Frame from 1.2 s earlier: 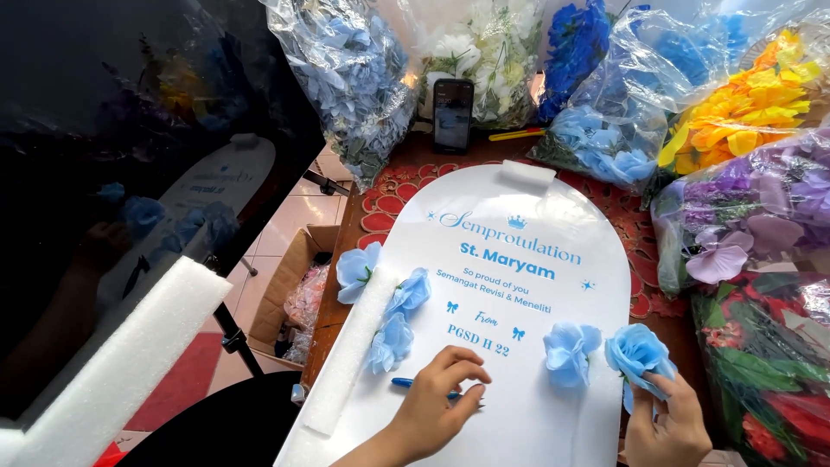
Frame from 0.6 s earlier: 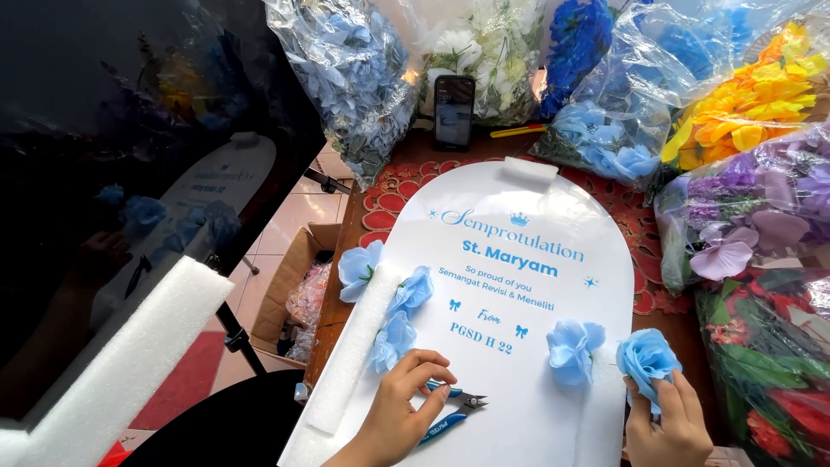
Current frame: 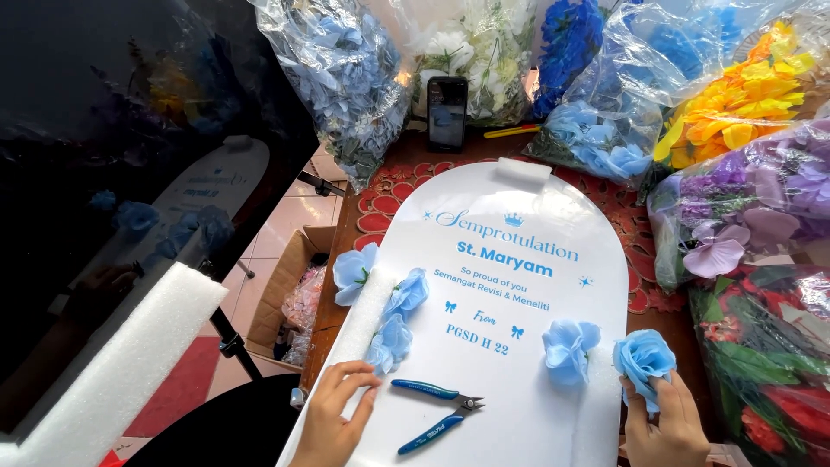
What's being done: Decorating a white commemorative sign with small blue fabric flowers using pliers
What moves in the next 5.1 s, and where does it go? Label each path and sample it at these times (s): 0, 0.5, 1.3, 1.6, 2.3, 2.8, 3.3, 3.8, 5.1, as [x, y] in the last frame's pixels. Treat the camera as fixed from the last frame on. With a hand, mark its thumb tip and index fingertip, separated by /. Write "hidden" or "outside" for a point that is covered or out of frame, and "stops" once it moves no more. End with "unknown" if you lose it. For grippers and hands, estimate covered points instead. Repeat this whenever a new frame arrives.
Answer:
light blue fabric rose: [642, 359] [643, 358] [633, 354] [628, 360] [622, 359] [644, 365] [618, 375] stops
left hand: [371, 389]/[378, 382] [335, 388]/[341, 380] [342, 387]/[349, 379] stops
right hand: [628, 378]/[648, 373] [625, 375]/[643, 385] [630, 366]/[631, 361] [621, 376]/[620, 362] [604, 377]/[638, 344] [621, 377]/[644, 371] [600, 389]/[615, 382] [595, 390]/[614, 388] [594, 400]/[620, 386]

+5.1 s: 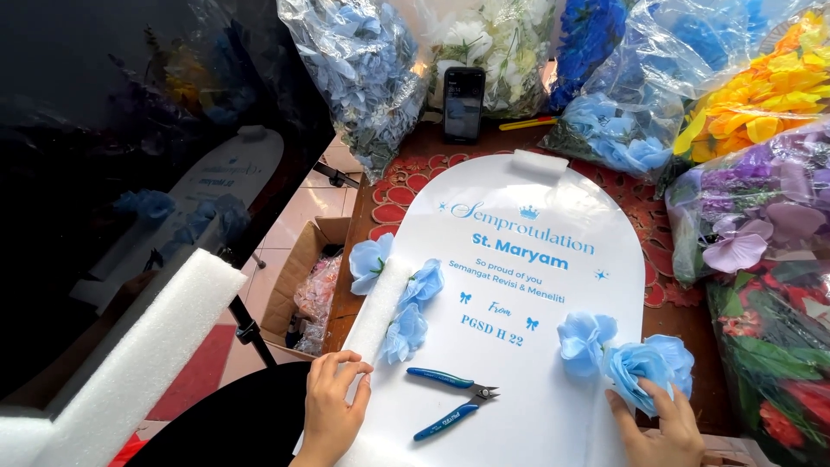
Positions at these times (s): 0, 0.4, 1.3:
light blue fabric rose: [637, 372] [668, 369] [640, 396]
right hand: [612, 394]/[639, 380] [646, 377]/[666, 387] [618, 410]/[634, 415]

